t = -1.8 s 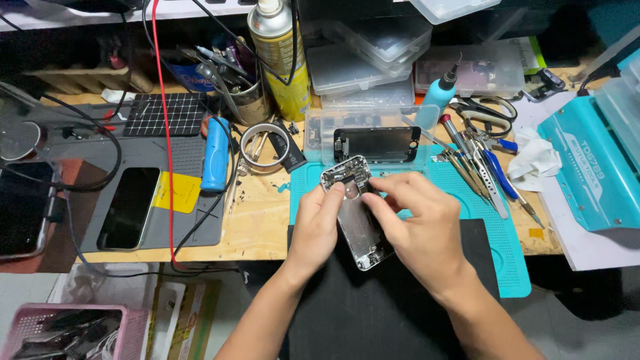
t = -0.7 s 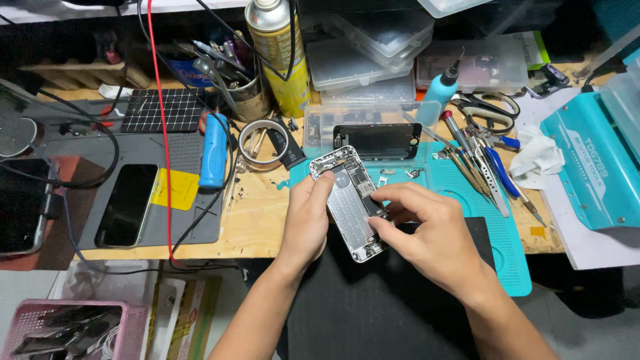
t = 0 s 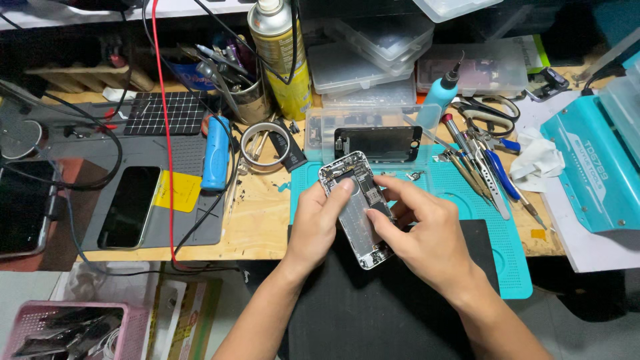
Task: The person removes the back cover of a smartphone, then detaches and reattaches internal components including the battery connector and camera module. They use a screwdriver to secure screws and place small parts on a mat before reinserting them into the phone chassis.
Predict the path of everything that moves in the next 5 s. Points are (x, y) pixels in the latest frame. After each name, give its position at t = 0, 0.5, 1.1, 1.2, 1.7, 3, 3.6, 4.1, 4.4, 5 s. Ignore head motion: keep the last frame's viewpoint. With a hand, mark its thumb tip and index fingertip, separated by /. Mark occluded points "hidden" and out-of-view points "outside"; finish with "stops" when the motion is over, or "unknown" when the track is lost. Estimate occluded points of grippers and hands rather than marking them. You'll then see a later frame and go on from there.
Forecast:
opened silver smartphone chassis: (358, 210) (353, 195) (349, 190) (349, 189) (352, 190) (359, 195) (360, 197) (354, 197) (363, 209) (388, 232)
left hand: (346, 184)/(363, 184) (356, 183)/(359, 175) (356, 186)/(353, 174) (358, 186)/(353, 174) (361, 185)/(358, 177) (363, 196)/(361, 173) (361, 195)/(359, 171) (351, 186)/(352, 174) (367, 195)/(368, 183) (375, 205)/(382, 190)
right hand: (372, 216)/(377, 178) (390, 199)/(401, 162) (420, 198)/(412, 203) (417, 197)/(410, 204) (422, 188)/(417, 186) (379, 202)/(392, 189) (379, 198)/(390, 186) (375, 198)/(381, 187) (384, 208)/(387, 181) (407, 209)/(403, 198)

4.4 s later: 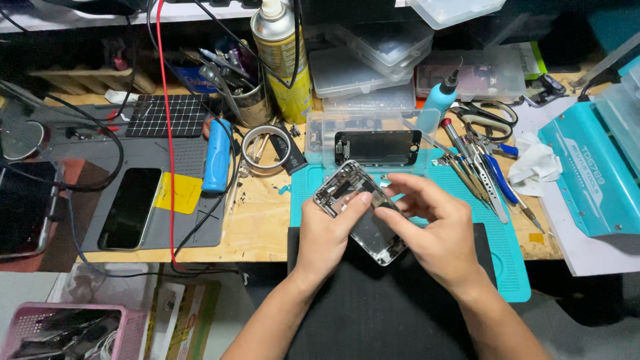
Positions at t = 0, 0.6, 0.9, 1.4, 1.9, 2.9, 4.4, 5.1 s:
opened silver smartphone chassis: (363, 212) (387, 235) (387, 231) (382, 232) (383, 218) (374, 178) (371, 168) (376, 180)
left hand: (367, 199)/(368, 187) (375, 209)/(381, 193) (378, 213)/(379, 190) (372, 211)/(379, 184) (325, 179)/(337, 187) (367, 207)/(362, 185) (373, 193)/(377, 181) (361, 184)/(371, 159)
right hand: (383, 212)/(387, 185) (406, 213)/(402, 202) (409, 216)/(409, 199) (412, 220)/(403, 189) (416, 213)/(412, 186) (406, 195)/(413, 166) (390, 202)/(406, 162) (407, 202)/(413, 198)

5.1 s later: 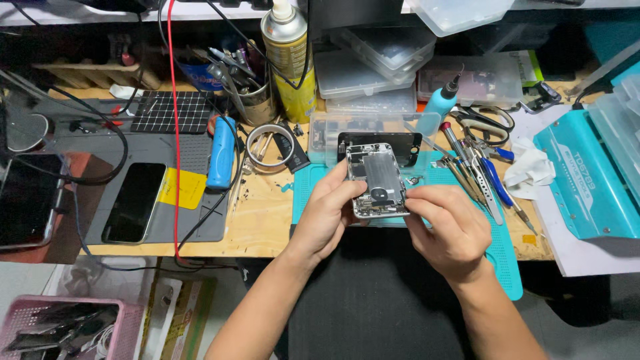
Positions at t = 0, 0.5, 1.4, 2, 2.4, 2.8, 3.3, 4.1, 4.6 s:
left hand: (361, 184)/(371, 160) (377, 215)/(383, 189) (371, 206)/(378, 196) (361, 199)/(368, 190) (357, 200)/(365, 189) (362, 204)/(370, 194) (365, 207)/(371, 196) (371, 211)/(380, 199) (372, 212)/(379, 200)
right hand: (406, 203)/(412, 199) (419, 204)/(428, 204) (416, 209)/(421, 193) (403, 202)/(406, 192) (401, 203)/(401, 191) (408, 203)/(412, 191) (409, 210)/(413, 198) (414, 211)/(422, 199) (414, 213)/(421, 203)

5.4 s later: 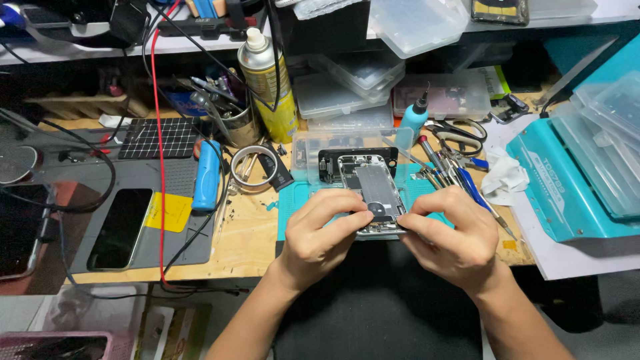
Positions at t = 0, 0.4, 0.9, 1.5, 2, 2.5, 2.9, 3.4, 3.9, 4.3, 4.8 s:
opened silver smartphone chassis: (371, 195) (374, 196) (370, 196) (367, 203) (354, 201) (377, 245) (383, 248) (374, 241) (363, 220) (356, 219) (354, 227)
left hand: (360, 223)/(367, 212) (366, 227)/(374, 213) (367, 226)/(374, 215) (361, 223)/(364, 215) (395, 227)/(385, 212) (389, 241)/(388, 212) (389, 237)/(381, 218) (370, 214)/(367, 203) (371, 214)/(370, 208) (367, 214)/(367, 209) (369, 227)/(372, 218)
right hand: (402, 225)/(406, 215) (402, 228)/(405, 212) (405, 221)/(405, 215) (407, 220)/(406, 215) (406, 212)/(390, 209) (418, 202)/(396, 201) (400, 228)/(394, 220) (417, 223)/(397, 218) (410, 218)/(393, 207) (406, 221)/(391, 211) (398, 231)/(390, 216)

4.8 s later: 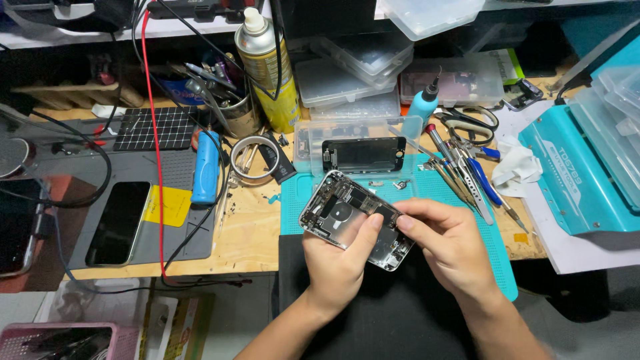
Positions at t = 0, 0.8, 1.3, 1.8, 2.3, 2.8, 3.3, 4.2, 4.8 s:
opened silver smartphone chassis: (359, 220) (358, 233) (360, 228) (356, 225) (357, 236) (355, 237) (353, 227) (332, 207) (349, 208)
left hand: (375, 220)/(378, 211) (379, 234)/(382, 221) (380, 228)/(383, 223) (374, 224)/(377, 217) (378, 235)/(379, 223) (378, 236)/(380, 223) (371, 227)/(373, 222) (337, 199)/(333, 189) (323, 207)/(333, 192)
right hand: (404, 223)/(396, 208) (403, 233)/(396, 215) (401, 225)/(395, 216) (401, 228)/(392, 212) (401, 233)/(394, 221) (401, 238)/(394, 229) (400, 238)/(390, 223) (383, 228)/(379, 190) (398, 217)/(392, 187)

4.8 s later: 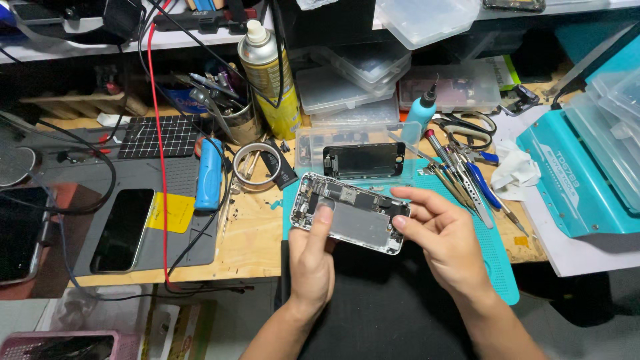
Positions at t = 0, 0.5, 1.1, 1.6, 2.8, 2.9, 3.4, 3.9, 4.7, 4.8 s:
opened silver smartphone chassis: (350, 213) (369, 242) (372, 261) (374, 265) (380, 264) (380, 264) stops
left hand: (324, 213)/(334, 198) (384, 278)/(370, 208) (389, 285)/(377, 232) (391, 299)/(382, 252) (387, 295)/(386, 251) (383, 292)/(384, 251) (368, 293)/(364, 274) (369, 293)/(382, 256) (368, 300)/(375, 259) (377, 294)/(378, 259)
right hand: (399, 221)/(393, 192) (409, 231)/(400, 204) (423, 236)/(416, 228) (425, 246)/(423, 238) (414, 255)/(401, 246) (416, 258)/(399, 246) (399, 259)/(397, 250) (418, 261)/(410, 247) (396, 243)/(397, 232) (413, 236)/(405, 227)

